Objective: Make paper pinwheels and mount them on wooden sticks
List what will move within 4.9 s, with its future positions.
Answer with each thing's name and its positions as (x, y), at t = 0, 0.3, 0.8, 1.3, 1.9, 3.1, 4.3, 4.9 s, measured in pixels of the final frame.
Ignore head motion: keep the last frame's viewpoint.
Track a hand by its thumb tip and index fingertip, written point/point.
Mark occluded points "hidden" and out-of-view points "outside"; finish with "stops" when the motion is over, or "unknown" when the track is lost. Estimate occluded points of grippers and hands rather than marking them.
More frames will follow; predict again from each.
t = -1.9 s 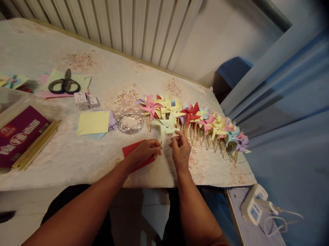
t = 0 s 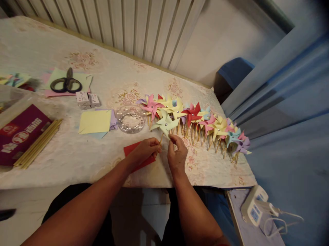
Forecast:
pale green paper pinwheel on a wooden stick: (166, 125) (167, 125) (166, 126) (154, 128) (123, 144) stops
left hand: (161, 149)/(160, 150) (161, 149)/(160, 150) (161, 149)/(160, 149) (154, 154)/(152, 155) (128, 174)/(126, 175) (130, 169)/(127, 173) stops
right hand: (172, 142)/(168, 136) (170, 143)/(165, 137) (167, 144)/(162, 138) (171, 157)/(167, 154) (172, 168)/(168, 164) (170, 183)/(164, 179) stops

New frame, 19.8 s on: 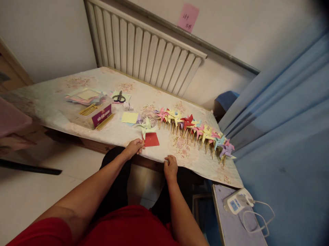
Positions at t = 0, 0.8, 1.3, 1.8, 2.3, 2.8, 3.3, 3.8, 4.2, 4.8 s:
pale green paper pinwheel on a wooden stick: (146, 128) (146, 129) (162, 124) (171, 121) (173, 123) stops
left hand: (146, 143)/(143, 146) (147, 144)/(144, 146) (161, 138)/(160, 140) (167, 134)/(166, 135) stops
right hand: (167, 162)/(164, 159) (167, 161)/(164, 158) (168, 157)/(165, 154) (174, 149)/(171, 148) (183, 131)/(183, 127) (183, 132)/(182, 126) (182, 134)/(180, 129) (179, 135)/(177, 130) (177, 135)/(175, 130) (174, 134)/(171, 131)

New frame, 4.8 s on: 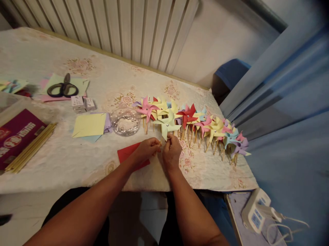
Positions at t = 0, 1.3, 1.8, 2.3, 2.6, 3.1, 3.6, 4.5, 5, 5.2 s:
right hand: (170, 141)/(165, 136) (182, 138)/(181, 129) (180, 139)/(176, 132) (177, 141)/(173, 133) (176, 141)/(172, 134) (175, 141)/(171, 135) (174, 141)/(171, 135) (170, 140)/(167, 136) (167, 141)/(163, 137) (167, 141)/(162, 138)

